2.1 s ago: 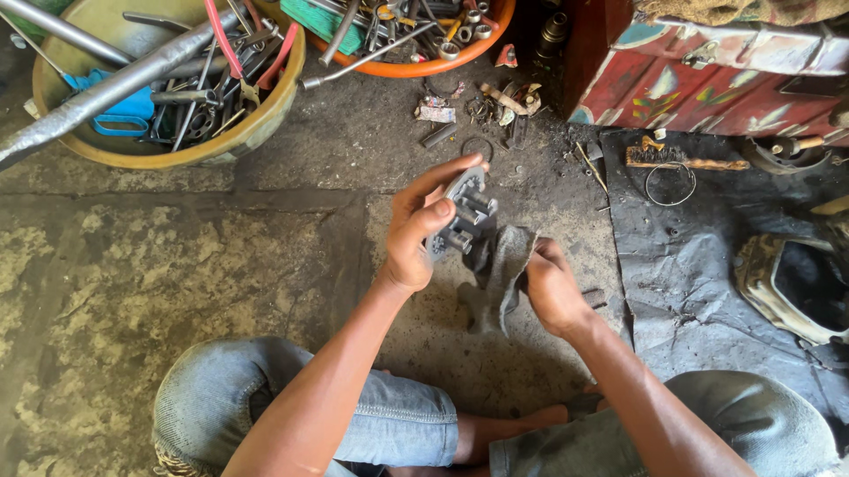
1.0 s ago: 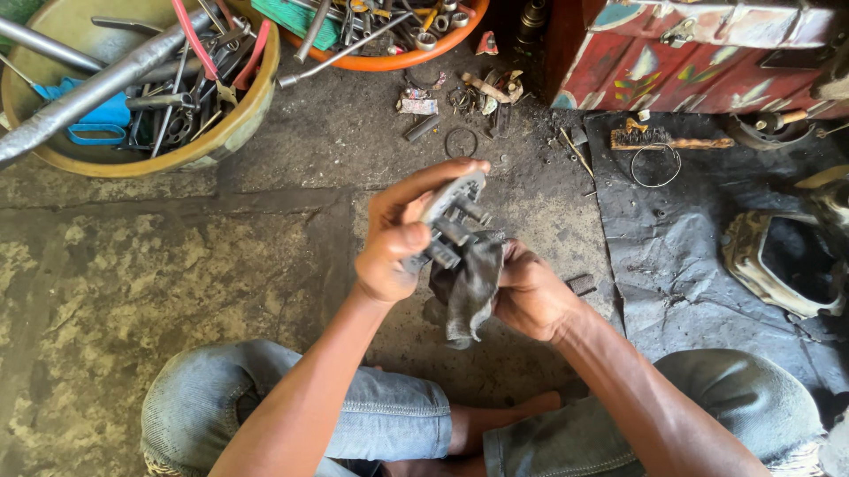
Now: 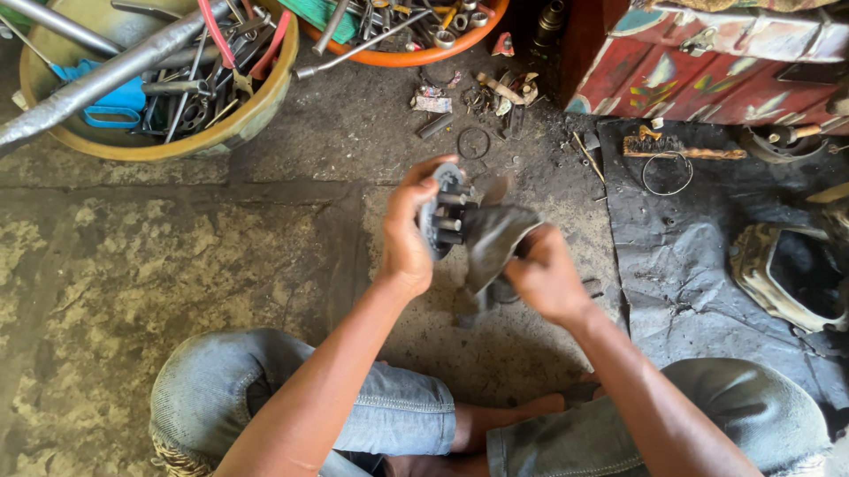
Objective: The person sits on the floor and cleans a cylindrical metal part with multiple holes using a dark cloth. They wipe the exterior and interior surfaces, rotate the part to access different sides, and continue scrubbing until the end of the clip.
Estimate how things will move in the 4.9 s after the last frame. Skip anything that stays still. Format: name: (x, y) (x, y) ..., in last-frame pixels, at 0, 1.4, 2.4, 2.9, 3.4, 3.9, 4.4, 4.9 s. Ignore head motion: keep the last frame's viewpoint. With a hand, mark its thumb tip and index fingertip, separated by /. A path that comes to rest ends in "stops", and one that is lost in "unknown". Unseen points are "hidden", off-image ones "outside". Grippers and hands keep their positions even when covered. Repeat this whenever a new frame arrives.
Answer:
dark grey cloth: (494, 248) (466, 256) (477, 258) (470, 257) (505, 232) (490, 243) (487, 249) (488, 242)
left hand: (427, 186)/(453, 160) (434, 200)/(455, 196) (452, 205)/(463, 182) (422, 187)/(447, 189) (419, 184)/(446, 155) (436, 195)/(473, 170) (435, 194)/(475, 180) (445, 197)/(473, 176)
right hand: (494, 260)/(479, 245) (480, 275)/(475, 276) (478, 264)/(465, 262) (483, 259)/(466, 247) (512, 231)/(503, 233) (496, 264)/(486, 255) (491, 267)/(492, 263) (488, 263)/(486, 246)

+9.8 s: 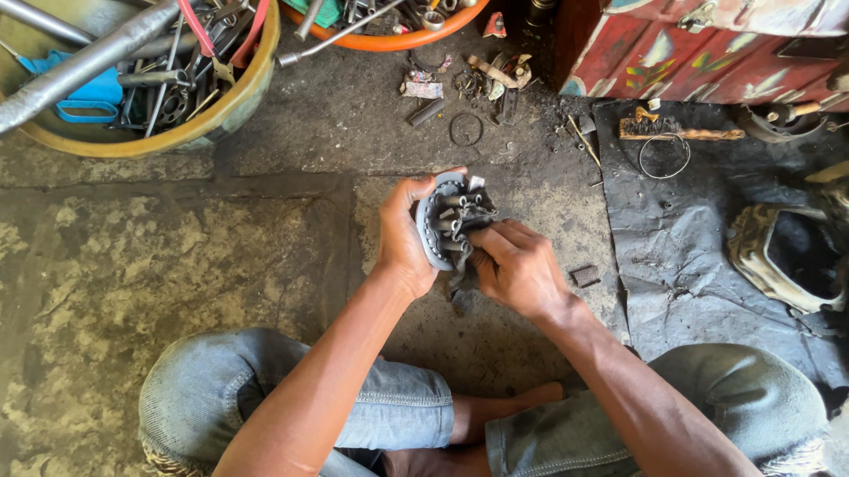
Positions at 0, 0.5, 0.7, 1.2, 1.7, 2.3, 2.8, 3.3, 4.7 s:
round metal clutch plate with posts: (444, 220) (438, 214) (441, 216) (441, 217) (429, 201) (442, 204) (451, 218) (493, 205) (453, 209)
dark grey cloth: (474, 231) (472, 246) (475, 238) (480, 242) (538, 204) (505, 222) (482, 246) (493, 255) (474, 234)
left hand: (423, 182)/(464, 172) (414, 178)/(461, 164) (420, 179)/(461, 163) (420, 174)/(473, 171) (381, 156)/(451, 153) (409, 152)/(460, 168) (429, 159)/(473, 199) (443, 220)/(498, 218) (425, 170)/(463, 173)
right hand: (476, 246)/(474, 238) (492, 235)/(473, 228) (499, 240)/(474, 228) (506, 233)/(482, 229) (565, 180)/(543, 168) (523, 231)/(505, 218) (493, 251)/(483, 241) (496, 236)/(481, 215) (481, 249)/(477, 239)

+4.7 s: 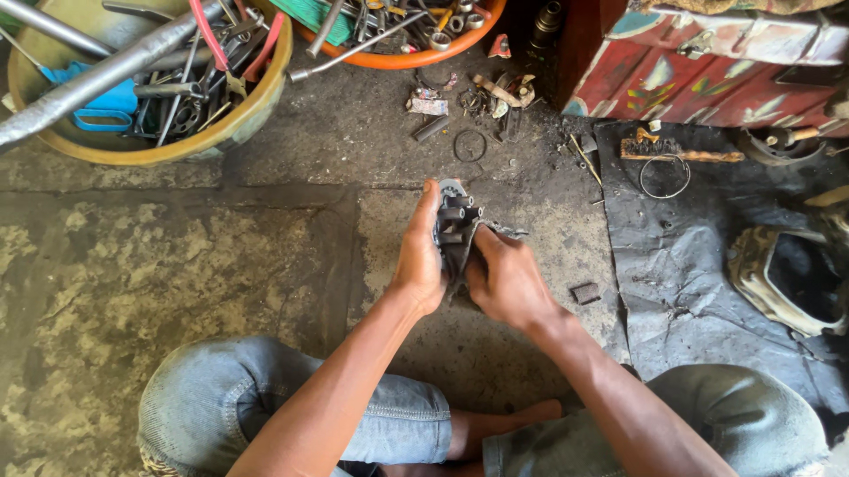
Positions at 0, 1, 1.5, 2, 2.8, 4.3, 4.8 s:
dark grey cloth: (472, 248) (467, 252) (472, 259) (468, 256) (467, 273) (470, 255) (470, 253)
left hand: (426, 184)/(463, 188) (425, 190)/(454, 221) (458, 199)/(469, 191) (428, 192)/(461, 203) (461, 207)/(468, 184) (442, 200)/(463, 186) (434, 196)/(458, 185)

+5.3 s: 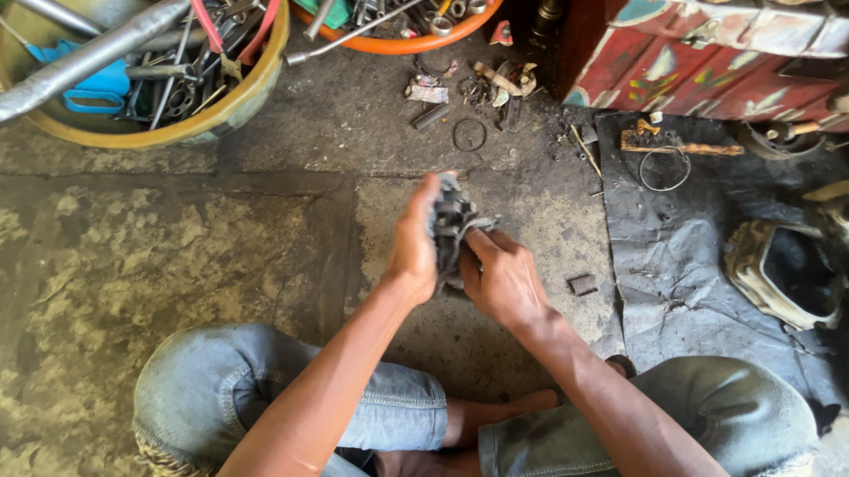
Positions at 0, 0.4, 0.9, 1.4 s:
round metal clutch plate with posts: (450, 217) (460, 224) (448, 213) (421, 197)
dark grey cloth: (463, 244) (463, 271) (477, 252) (516, 220)
left hand: (430, 177)/(458, 197) (459, 199)/(461, 173) (424, 180)/(460, 166) (389, 197)/(464, 144)
right hand: (475, 256)/(466, 244) (472, 253)/(471, 246) (494, 254)/(468, 246) (552, 206)/(538, 189)

